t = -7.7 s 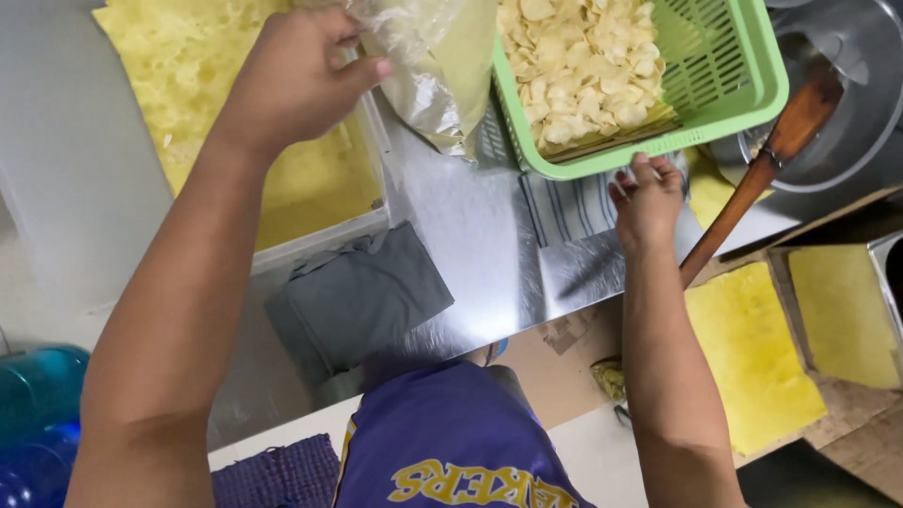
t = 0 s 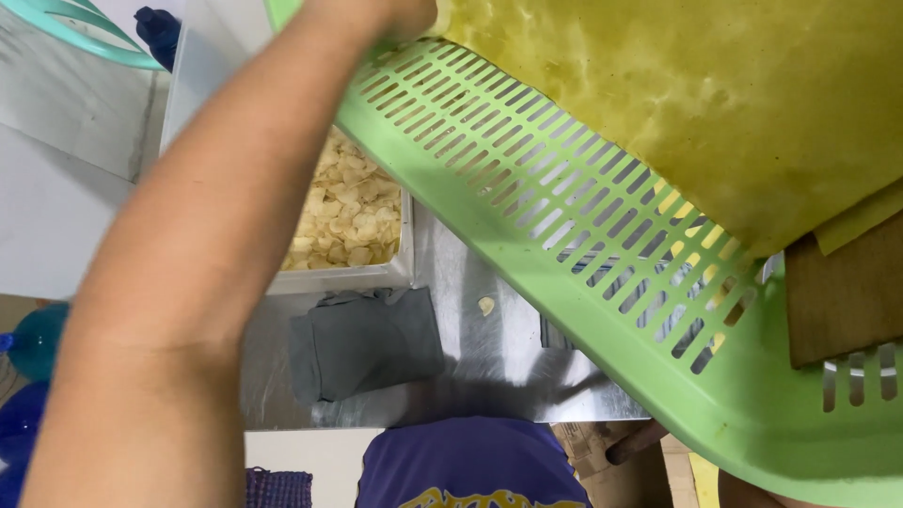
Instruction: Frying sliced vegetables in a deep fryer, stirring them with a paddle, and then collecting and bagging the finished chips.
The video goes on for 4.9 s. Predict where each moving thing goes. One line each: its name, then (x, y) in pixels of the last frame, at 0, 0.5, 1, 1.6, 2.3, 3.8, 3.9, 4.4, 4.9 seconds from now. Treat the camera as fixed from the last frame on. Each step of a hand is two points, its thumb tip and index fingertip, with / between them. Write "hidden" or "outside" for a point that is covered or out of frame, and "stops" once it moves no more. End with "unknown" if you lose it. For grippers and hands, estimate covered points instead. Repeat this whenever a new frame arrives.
green plastic basket lined with yellow paper: hidden hidden (814, 194) (698, 155) (660, 172) stops
pile of fried chips: (346, 212) (346, 212) (346, 212) (346, 212) (346, 212) (314, 207) (314, 206) (339, 194) (326, 193)

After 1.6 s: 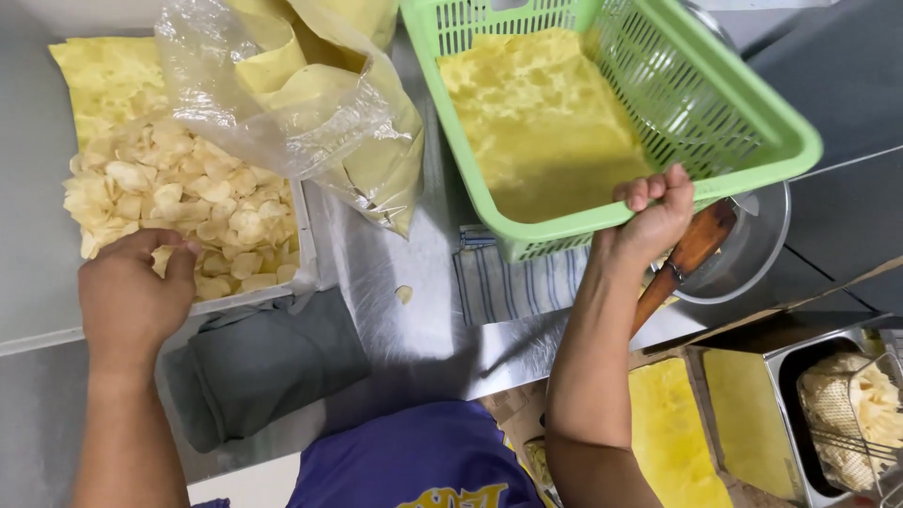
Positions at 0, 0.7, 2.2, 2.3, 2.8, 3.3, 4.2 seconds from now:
green plastic basket lined with yellow paper: (593, 113) (543, 150) stops
pile of fried chips: (190, 198) (190, 198) (175, 199) (174, 197) (208, 178) (189, 178) (197, 200)
left hand: (190, 244)/(179, 244) (201, 236)/(189, 240) (181, 247)/(213, 178) (174, 249)/(225, 183) (170, 99)/(118, 36) (224, 118)/(205, 81) (162, 202)/(123, 178)
right hand: (672, 173)/(672, 176) (459, 290)/(459, 290) (400, 311)/(414, 285) (402, 314)/(419, 291) (403, 304)/(424, 288) stops

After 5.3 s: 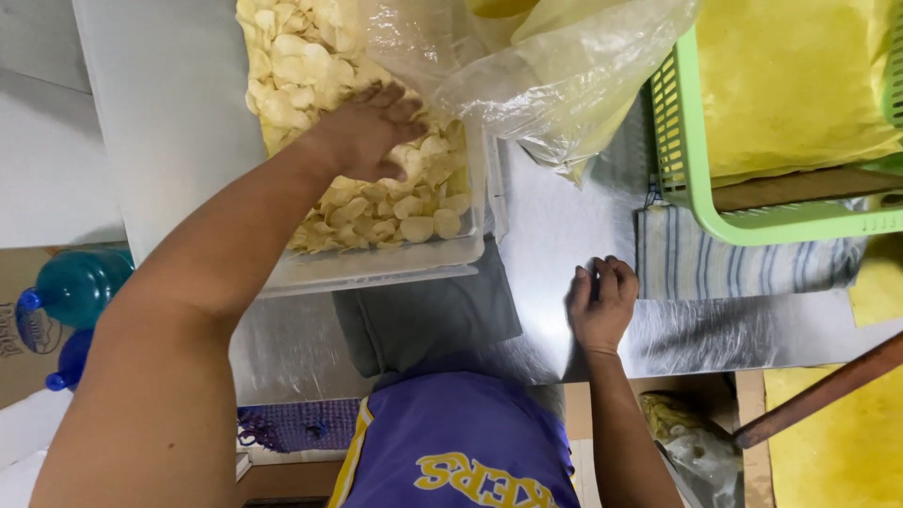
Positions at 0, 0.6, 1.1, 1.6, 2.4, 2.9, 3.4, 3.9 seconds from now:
open clear plastic bag with yellow paper lining: (543, 63) (543, 63) (543, 63) (613, 54) (575, 73) (620, 82) stops
pile of fried chips: (360, 134) (373, 169) (373, 169) (373, 169) (373, 169) (373, 169) (373, 169) hidden
left hand: (399, 171)/(419, 124) (431, 393)/(471, 352) (501, 346)/(494, 312) (596, 77)/(546, 46) (504, 145)/(497, 41) (578, 333)/(564, 300) (483, 319)/(464, 297) (500, 333)/(497, 303)
right hand: (582, 270)/(596, 261) (680, 254)/(727, 238) (671, 318)/(687, 299) (674, 386)/(659, 367) (708, 385)/(691, 376) (720, 399)/(703, 386) (685, 422)/(680, 405) outside

